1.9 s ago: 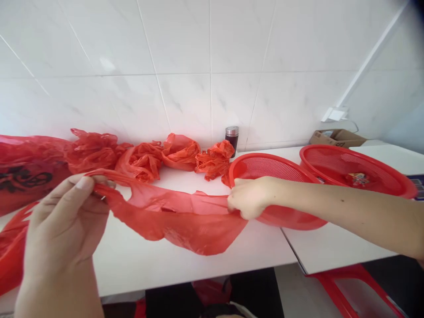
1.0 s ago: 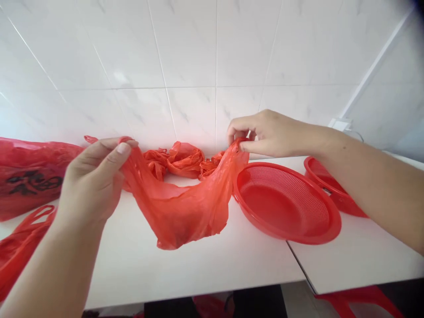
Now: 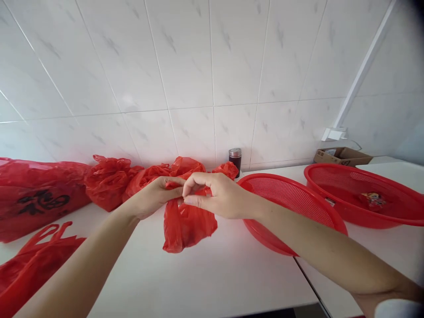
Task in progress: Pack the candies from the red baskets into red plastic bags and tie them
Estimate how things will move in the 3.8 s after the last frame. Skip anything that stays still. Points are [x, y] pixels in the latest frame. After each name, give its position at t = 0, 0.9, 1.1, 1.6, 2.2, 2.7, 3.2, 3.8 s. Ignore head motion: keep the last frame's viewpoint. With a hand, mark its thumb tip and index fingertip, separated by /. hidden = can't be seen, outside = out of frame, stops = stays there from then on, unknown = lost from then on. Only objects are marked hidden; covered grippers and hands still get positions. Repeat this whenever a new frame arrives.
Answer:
small red plastic bag: [189, 225] [203, 220] [189, 227] [194, 239] [198, 242] [195, 243] [195, 238] [196, 236]
left hand: [188, 189]/[188, 197] [177, 239]/[186, 242] [166, 207]/[175, 203] [183, 215]/[183, 205] [183, 233]/[186, 225] [180, 233]/[182, 223] [179, 234]/[182, 224] [158, 248]/[162, 268]
right hand: [190, 191]/[187, 191] [212, 179]/[211, 185] [211, 185]/[206, 190] [203, 201]/[204, 203] [205, 210]/[207, 210] [202, 217]/[207, 217] [209, 215]/[209, 215] [217, 204]/[217, 209]

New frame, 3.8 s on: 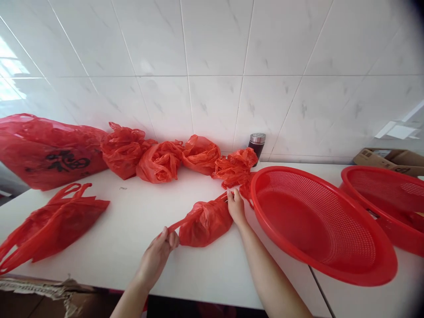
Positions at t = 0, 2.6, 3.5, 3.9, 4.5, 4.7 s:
small red plastic bag: [205, 223] hidden hidden [78, 225] stops
small red plastic bag: [246, 190] [246, 190] [270, 184] [246, 206] [207, 228] [208, 245]
red plastic basket with white sticker: [391, 203] [421, 211] [359, 182] [321, 199] [282, 218] [291, 214]
bunch of dark red wrapped candies: hidden [408, 218] [345, 214] [319, 213] [283, 237] [295, 235]
colorful wrapped candy: outside outside [337, 166] [315, 172] [275, 194] [290, 199]
right hand: [229, 191]/[228, 196] outside outside [390, 266]/[391, 256] [333, 278]/[335, 264] [323, 267]/[327, 256]

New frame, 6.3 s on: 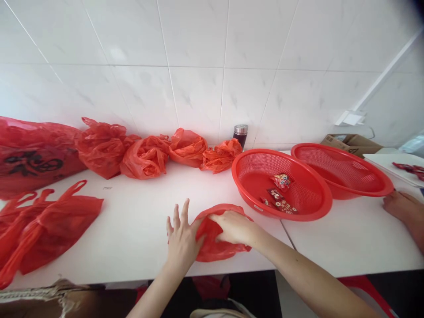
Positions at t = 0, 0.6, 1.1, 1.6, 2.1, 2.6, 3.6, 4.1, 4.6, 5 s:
small red plastic bag: [215, 235] [201, 242] [222, 237] [224, 242] [228, 239] [224, 231] [228, 229] [206, 234] [179, 219] [194, 213]
bunch of dark red wrapped candies: [280, 201] [280, 201] [280, 201] [271, 198] [247, 197] [229, 220] [229, 220] [213, 217] hidden hidden
colorful wrapped candy: [282, 181] [282, 181] [282, 181] [282, 181] [282, 181] [282, 181] [253, 174] [201, 223] hidden hidden
left hand: [198, 231]/[202, 221] [172, 242]/[182, 226] [194, 235]/[196, 229] [201, 233]/[199, 213] [208, 229]/[203, 210] [198, 224]/[196, 206] [193, 224]/[192, 225] [161, 219]/[156, 220] [101, 182]/[105, 185] [127, 164]/[132, 163]
right hand: [220, 239]/[209, 220] [242, 248]/[222, 224] [264, 204]/[264, 185] [268, 206]/[262, 200] [247, 211]/[241, 204] [244, 192]/[230, 186] [260, 169]/[255, 169] [228, 222]/[220, 231] [256, 173]/[242, 185] [251, 146]/[238, 149]

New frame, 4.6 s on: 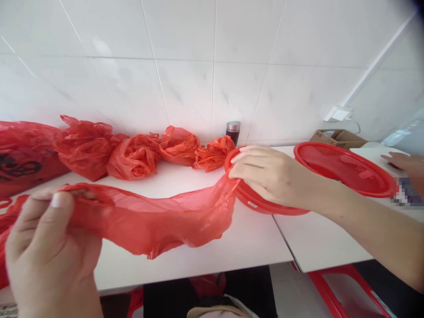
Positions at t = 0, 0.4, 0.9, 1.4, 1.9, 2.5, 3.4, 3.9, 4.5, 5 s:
small red plastic bag: [169, 221] [183, 216] [197, 219] [189, 202] [194, 209] [192, 226] [179, 223] [186, 216] stops
left hand: [74, 187]/[80, 191] [102, 167]/[108, 166] [199, 176]/[205, 176] [190, 163]/[199, 164] [195, 189]/[199, 192] [179, 199]/[186, 190] [156, 209]/[163, 210] [171, 199]/[171, 202] [166, 198]/[167, 199] [151, 219]/[153, 234]
right hand: [245, 171]/[232, 183] [239, 143]/[226, 147] [179, 150]/[167, 145] [197, 164]/[197, 165] [199, 164]/[187, 167] [188, 201]/[185, 199] [189, 192]/[186, 191] [200, 189]/[200, 189] [206, 187]/[203, 185] [208, 183]/[205, 182]

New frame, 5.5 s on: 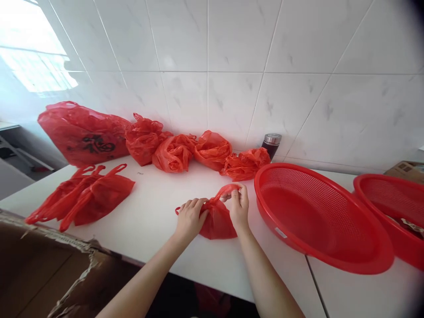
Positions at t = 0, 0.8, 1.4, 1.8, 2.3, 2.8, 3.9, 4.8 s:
small red plastic bag: [217, 220] [210, 207] [200, 202] [203, 201] [203, 203] [173, 181] hidden [108, 203]
left hand: [208, 210]/[210, 204] [196, 192]/[205, 195] [189, 195]/[193, 196] [193, 203]/[197, 205] [199, 211]/[196, 200] [173, 177]/[174, 174] unknown
right hand: [235, 188]/[232, 185] [222, 189]/[209, 191] [209, 200]/[207, 195] [211, 209]/[212, 184] [211, 203]/[216, 188] [212, 196]/[211, 197] [208, 201]/[209, 202] [208, 202]/[208, 203]

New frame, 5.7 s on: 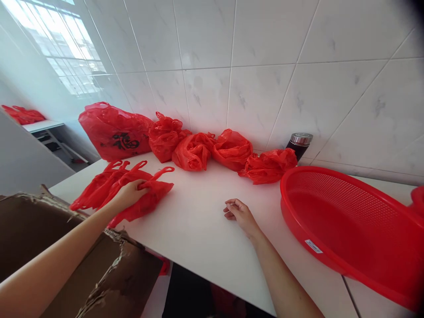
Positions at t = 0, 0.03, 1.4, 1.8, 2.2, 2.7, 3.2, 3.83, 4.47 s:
small red plastic bag: [146, 198] [146, 199] [225, 214] [234, 214] [240, 220] [234, 217] [229, 218] [236, 217] [224, 215]
left hand: [152, 189]/[149, 185] [152, 187]/[148, 182] [222, 195]/[224, 198] [228, 197]/[232, 207] [240, 205]/[236, 203] [232, 195]/[226, 195] [222, 191]/[219, 192] [223, 222]/[223, 208] [212, 209]/[212, 214]
right hand: [227, 204]/[227, 204] [227, 204]/[227, 204] [237, 195]/[226, 194] unknown

